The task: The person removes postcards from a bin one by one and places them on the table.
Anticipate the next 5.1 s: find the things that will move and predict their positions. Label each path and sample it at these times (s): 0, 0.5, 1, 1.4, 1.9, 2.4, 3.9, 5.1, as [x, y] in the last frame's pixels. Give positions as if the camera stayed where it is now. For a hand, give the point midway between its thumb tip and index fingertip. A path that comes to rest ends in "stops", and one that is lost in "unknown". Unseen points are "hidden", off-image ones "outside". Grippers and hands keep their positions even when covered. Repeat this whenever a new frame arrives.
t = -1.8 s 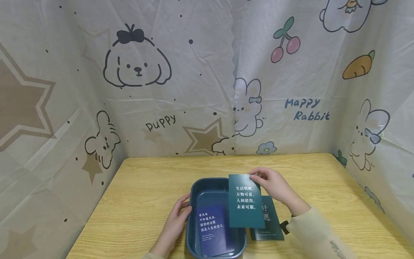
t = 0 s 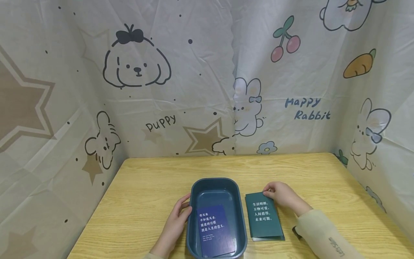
right hand: [257, 191] [258, 192] [258, 194] [258, 194] [259, 194] [251, 188] [212, 211] [213, 210]

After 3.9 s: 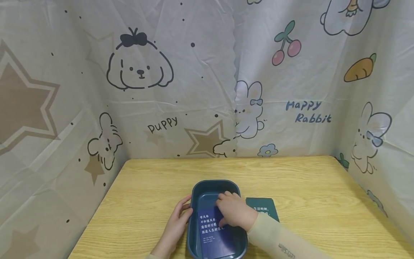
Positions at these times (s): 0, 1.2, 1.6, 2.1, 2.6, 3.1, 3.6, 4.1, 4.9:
blue postcard with white text: [217, 233] [216, 231] [216, 229] [216, 225] [220, 216] [233, 203] [251, 199] [263, 205] [264, 214]
right hand: [213, 213] [213, 212] [213, 205] [215, 197] [220, 188] [235, 178] [252, 174] [260, 181] [260, 190]

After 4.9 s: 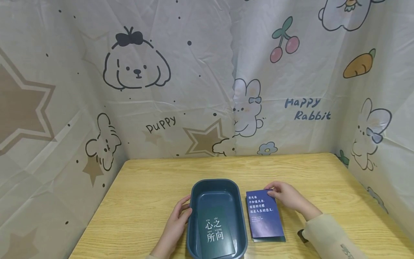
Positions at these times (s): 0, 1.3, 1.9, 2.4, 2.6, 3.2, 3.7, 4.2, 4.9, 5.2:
right hand: [260, 189] [261, 194] [261, 194] [261, 195] [261, 195] [261, 195] [262, 196] [261, 194] [241, 188] [230, 188]

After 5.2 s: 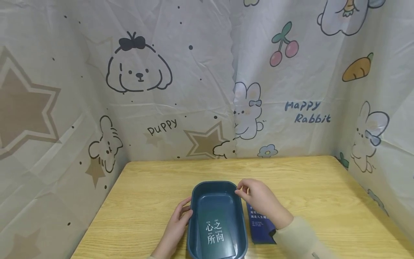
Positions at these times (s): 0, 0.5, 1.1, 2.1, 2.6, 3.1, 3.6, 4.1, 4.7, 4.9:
green postcard with four large white characters: [215, 234] [215, 234] [215, 234] [215, 234] [215, 234] [215, 233] [215, 232] [214, 232] [214, 224] [215, 220]
right hand: [231, 190] [216, 199] [211, 207] [212, 213] [212, 213] [212, 213] [211, 207] [211, 205] [212, 196] [214, 193]

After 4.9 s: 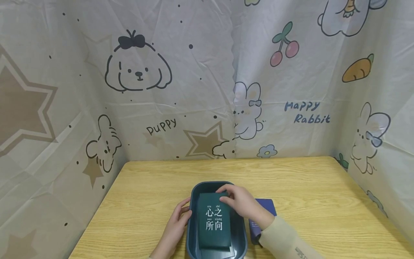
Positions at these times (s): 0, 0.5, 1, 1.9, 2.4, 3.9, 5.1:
green postcard with four large white characters: [214, 220] [221, 210] [230, 205] [249, 203] [254, 203] [263, 216] [263, 218]
right hand: [213, 193] [221, 185] [232, 180] [249, 179] [254, 179] [257, 192] [258, 196]

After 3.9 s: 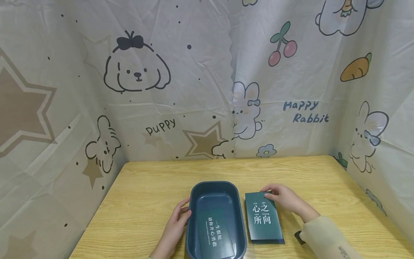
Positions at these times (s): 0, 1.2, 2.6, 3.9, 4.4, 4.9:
right hand: [256, 191] [257, 195] [258, 197] [247, 192] [228, 195] [213, 202]

